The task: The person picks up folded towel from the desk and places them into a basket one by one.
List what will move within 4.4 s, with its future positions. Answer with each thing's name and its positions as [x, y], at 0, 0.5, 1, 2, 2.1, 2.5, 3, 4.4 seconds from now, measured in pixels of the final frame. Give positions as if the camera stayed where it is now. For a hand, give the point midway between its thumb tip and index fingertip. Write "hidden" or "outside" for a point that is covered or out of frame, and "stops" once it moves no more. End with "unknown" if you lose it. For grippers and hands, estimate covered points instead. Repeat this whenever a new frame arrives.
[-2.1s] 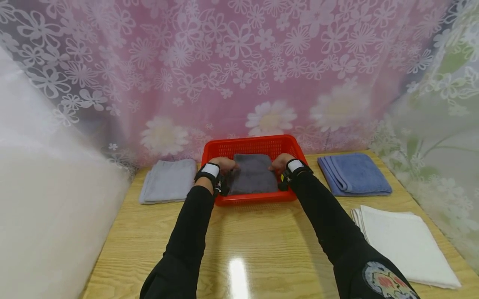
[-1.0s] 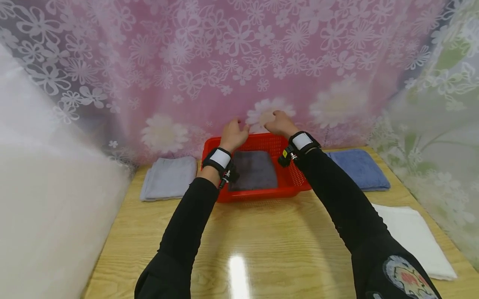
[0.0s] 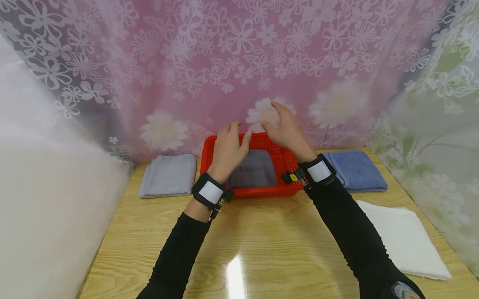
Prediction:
left hand: [250, 128] [252, 140] [255, 160] [253, 190] [253, 191] [251, 196] unknown
right hand: [270, 113] [272, 131] [282, 152] [284, 190] [285, 192] [287, 203] [289, 206] [385, 191]

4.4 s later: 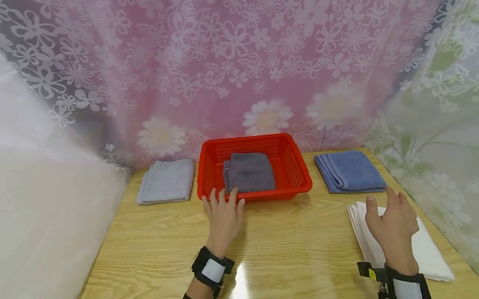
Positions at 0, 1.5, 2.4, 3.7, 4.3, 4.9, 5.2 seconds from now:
folded white towel: [399, 240] [394, 239] [384, 240] [335, 241] [315, 243] [306, 244] [302, 245]
right hand: [384, 192] [397, 223] [383, 225] [340, 223] [327, 223] [317, 224] [314, 224]

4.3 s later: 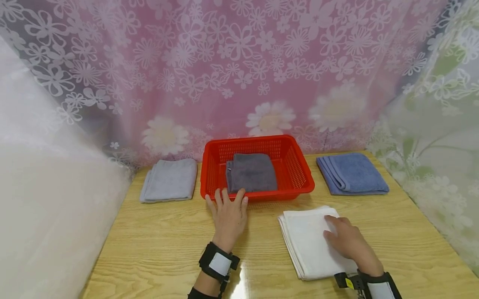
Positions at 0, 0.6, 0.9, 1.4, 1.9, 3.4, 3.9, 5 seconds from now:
folded white towel: [317, 243] [308, 244] [304, 244] [304, 244] [298, 246] [281, 251] [281, 251] [277, 254]
left hand: [248, 194] [244, 193] [244, 195] [247, 204] [257, 222] [259, 229] [258, 228] [261, 226]
right hand: [329, 224] [319, 225] [315, 225] [314, 224] [308, 226] [301, 231] [302, 233] [295, 237]

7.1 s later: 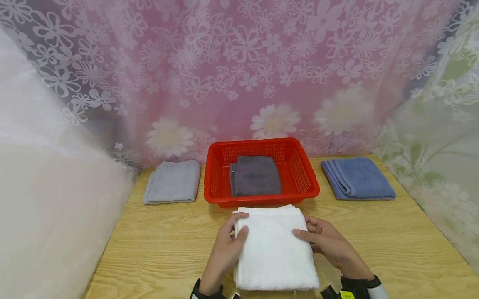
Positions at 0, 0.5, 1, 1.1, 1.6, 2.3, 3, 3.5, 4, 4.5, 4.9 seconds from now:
folded white towel: [275, 248] [276, 244] [276, 239] [276, 237] [274, 226] [273, 212] [270, 199] [268, 193] [267, 186] [265, 181] [263, 178]
left hand: [253, 222] [252, 217] [250, 213] [250, 211] [248, 203] [247, 192] [247, 180] [246, 174] [246, 168] [245, 164] [244, 163]
right hand: [297, 224] [300, 217] [300, 213] [300, 211] [298, 202] [296, 191] [294, 181] [291, 176] [289, 170] [287, 165] [285, 163]

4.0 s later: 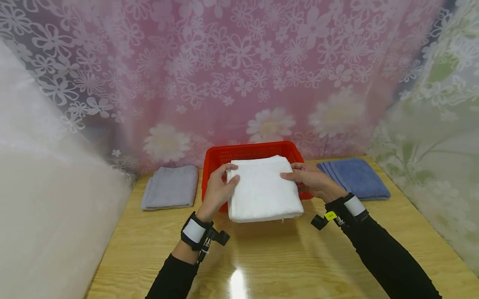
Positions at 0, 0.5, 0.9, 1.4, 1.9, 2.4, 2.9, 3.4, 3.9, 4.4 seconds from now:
folded white towel: [263, 189] [261, 183] [259, 181] [259, 177] [259, 174] [258, 170] [258, 169] [258, 170] [255, 172] [255, 174]
left hand: [242, 171] [242, 167] [241, 166] [242, 163] [242, 160] [243, 157] [243, 155] [243, 156] stops
right hand: [285, 172] [282, 167] [281, 165] [281, 164] [280, 161] [279, 158] [279, 156] [278, 159] [276, 161] [274, 165]

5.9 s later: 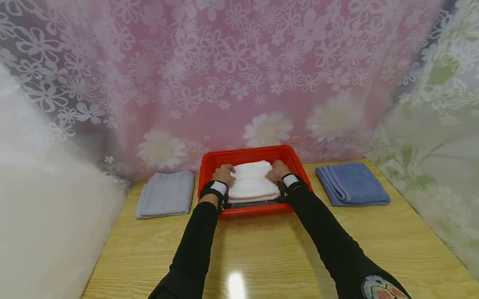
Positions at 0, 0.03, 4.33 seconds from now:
left hand: [238, 176] [238, 176] [239, 192]

